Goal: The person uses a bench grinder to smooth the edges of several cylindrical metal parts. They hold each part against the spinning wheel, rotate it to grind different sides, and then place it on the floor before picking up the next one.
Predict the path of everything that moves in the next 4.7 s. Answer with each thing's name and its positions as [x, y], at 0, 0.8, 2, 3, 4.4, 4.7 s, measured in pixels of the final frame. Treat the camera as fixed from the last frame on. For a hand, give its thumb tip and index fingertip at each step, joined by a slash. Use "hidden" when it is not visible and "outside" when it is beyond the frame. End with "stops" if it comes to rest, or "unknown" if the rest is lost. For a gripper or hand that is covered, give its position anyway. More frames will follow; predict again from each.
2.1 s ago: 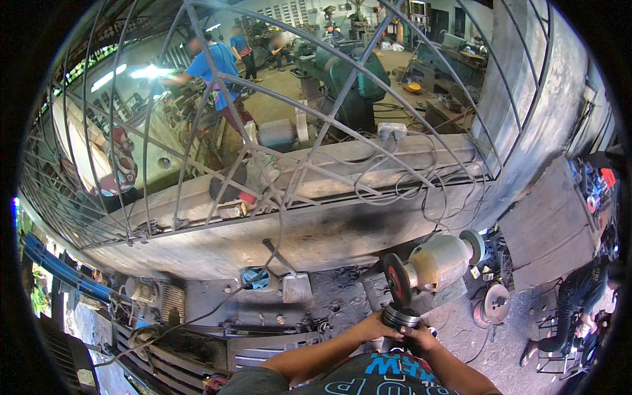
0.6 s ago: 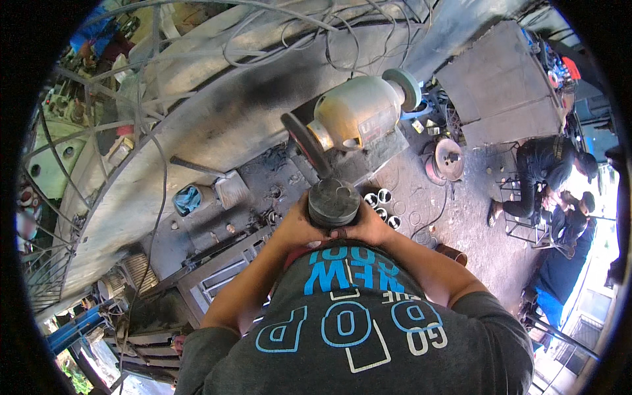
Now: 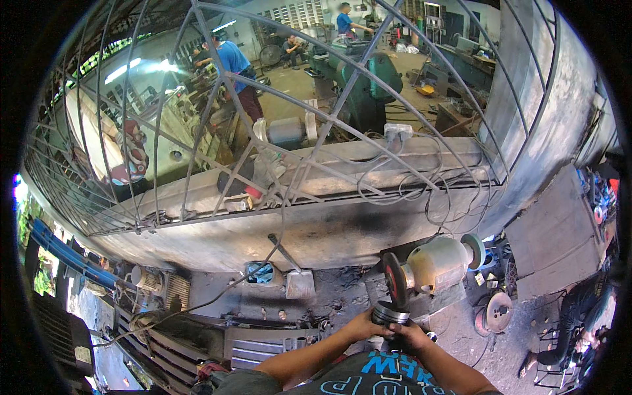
left hand: [391, 334]/[390, 313] [395, 332]/[397, 317] [386, 338]/[385, 313] [390, 338]/[392, 315] [380, 352]/[378, 314] [381, 343]/[376, 314]
right hand: [391, 327]/[387, 320] [398, 325]/[390, 321] [389, 329]/[382, 318] [394, 328]/[387, 323] [379, 350]/[389, 319] [380, 338]/[382, 319]

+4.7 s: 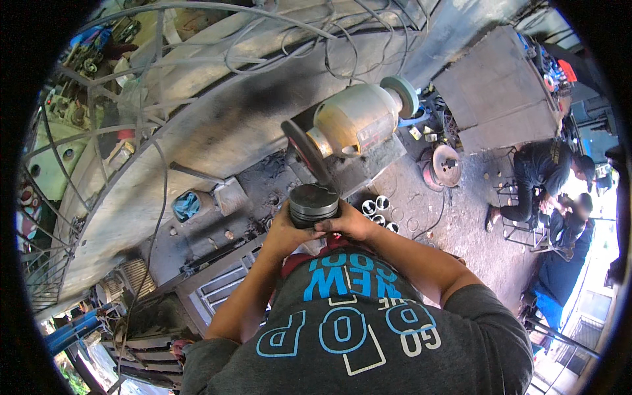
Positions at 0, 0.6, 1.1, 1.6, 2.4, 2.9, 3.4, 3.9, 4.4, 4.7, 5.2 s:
grooved metal piston: [314, 205] [316, 200] [321, 199] [320, 196] [335, 217] [329, 203] [336, 197] [338, 199] [342, 197] [334, 201] [349, 206]
left hand: [323, 235]/[305, 199] [325, 222]/[312, 195] [329, 222]/[314, 194] [329, 219]/[315, 193] [335, 248]/[327, 199] [317, 231]/[325, 199] [324, 219]/[337, 202] [326, 220]/[339, 201] [330, 219]/[343, 202] [323, 224]/[335, 200] [334, 235]/[349, 200]
right hand: [318, 229]/[313, 204] [321, 214]/[314, 202] [325, 214]/[318, 203] [325, 211]/[317, 203] [336, 252]/[337, 204] [329, 227]/[328, 195] [334, 211]/[334, 190] [336, 214]/[337, 191] [341, 213]/[341, 191] [334, 220]/[332, 191] [345, 236]/[354, 194]

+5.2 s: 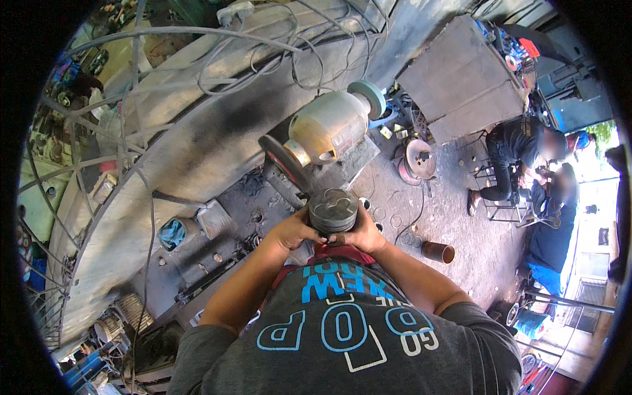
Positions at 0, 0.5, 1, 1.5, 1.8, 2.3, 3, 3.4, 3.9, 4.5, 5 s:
grooved metal piston: [333, 210] [334, 208] [328, 207] [329, 208] [321, 209] [304, 214] [312, 206] [306, 207] [347, 229] [319, 210] [315, 207]
left hand: [322, 239]/[331, 204] [331, 250]/[316, 203] [334, 233]/[325, 202] [339, 240]/[322, 200] [334, 238]/[315, 202] [322, 239]/[296, 212] [317, 229]/[315, 212] [295, 230]/[301, 220] [343, 262]/[343, 223] [330, 238]/[313, 205] [329, 232]/[310, 203]
right hand: [333, 239]/[336, 198] [326, 236]/[343, 196] [329, 218]/[329, 195] [328, 228]/[331, 196] [322, 226]/[325, 194] [310, 228]/[305, 198] [314, 215]/[325, 199] [312, 226]/[319, 191] [344, 255]/[348, 214] [318, 221]/[319, 198] [314, 217]/[315, 195]

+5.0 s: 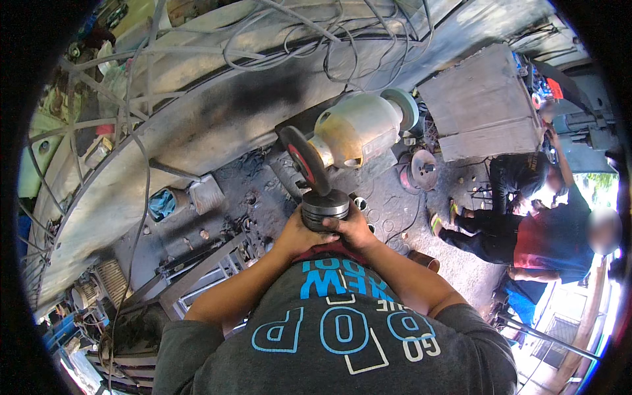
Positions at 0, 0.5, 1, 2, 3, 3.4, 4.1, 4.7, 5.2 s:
grooved metal piston: [325, 209] [330, 208] [332, 207] [350, 223] [339, 205] [342, 206] [337, 204] [339, 208] [342, 205]
left hand: [335, 238]/[319, 203] [340, 237]/[323, 203] [342, 235]/[329, 204] [345, 260]/[347, 213] [345, 230]/[341, 204] [349, 232]/[341, 201] [346, 229]/[335, 202] [350, 236]/[332, 201] [352, 234]/[337, 200]

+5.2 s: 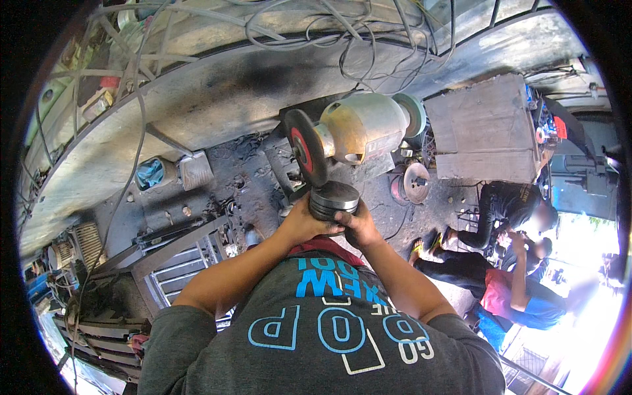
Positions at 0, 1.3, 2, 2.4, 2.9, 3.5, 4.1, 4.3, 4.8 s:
grooved metal piston: [334, 200] [321, 198] [304, 202] [312, 199] [302, 228] [306, 207] [296, 198] stops
left hand: [340, 231]/[329, 195] [329, 225]/[316, 196] [313, 230]/[295, 199] [320, 228]/[307, 197] [305, 261]/[293, 209] [314, 235]/[300, 201] [312, 219]/[290, 198] stops
right hand: [336, 215]/[331, 192] [323, 209]/[321, 187] [307, 216]/[302, 191] [314, 212]/[311, 190] [308, 268]/[310, 208] [311, 224]/[303, 204] [305, 205]/[294, 195] [304, 203]/[291, 199] [304, 203]/[290, 201]

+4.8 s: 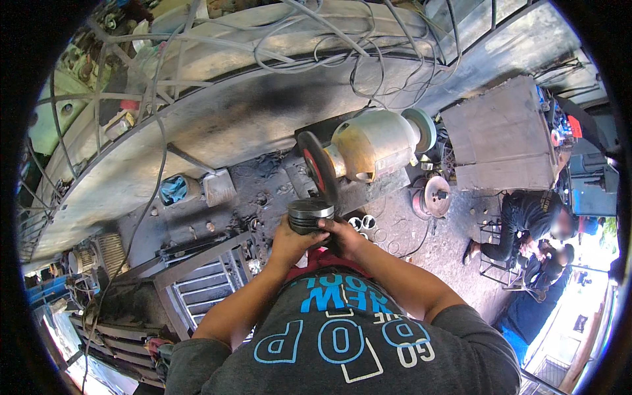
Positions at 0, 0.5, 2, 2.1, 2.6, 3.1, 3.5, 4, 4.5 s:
grooved metal piston: [311, 215] [335, 215] [327, 221] [328, 219] [330, 218] [321, 217] [314, 212] [306, 212] [328, 239]
left hand: [326, 234]/[307, 215] [345, 239]/[328, 214] [334, 248]/[319, 213] [337, 243]/[322, 213] [339, 244]/[321, 215] [329, 243]/[314, 214] [324, 235]/[304, 211] [317, 235]/[304, 209] [321, 275]/[327, 220]
right hand: [320, 220]/[307, 218] [343, 225]/[332, 216] [331, 240]/[327, 215] [334, 233]/[326, 215] [337, 230]/[324, 219] [331, 227]/[316, 217] [323, 220]/[309, 216] [316, 221]/[305, 213] [334, 274]/[333, 220]

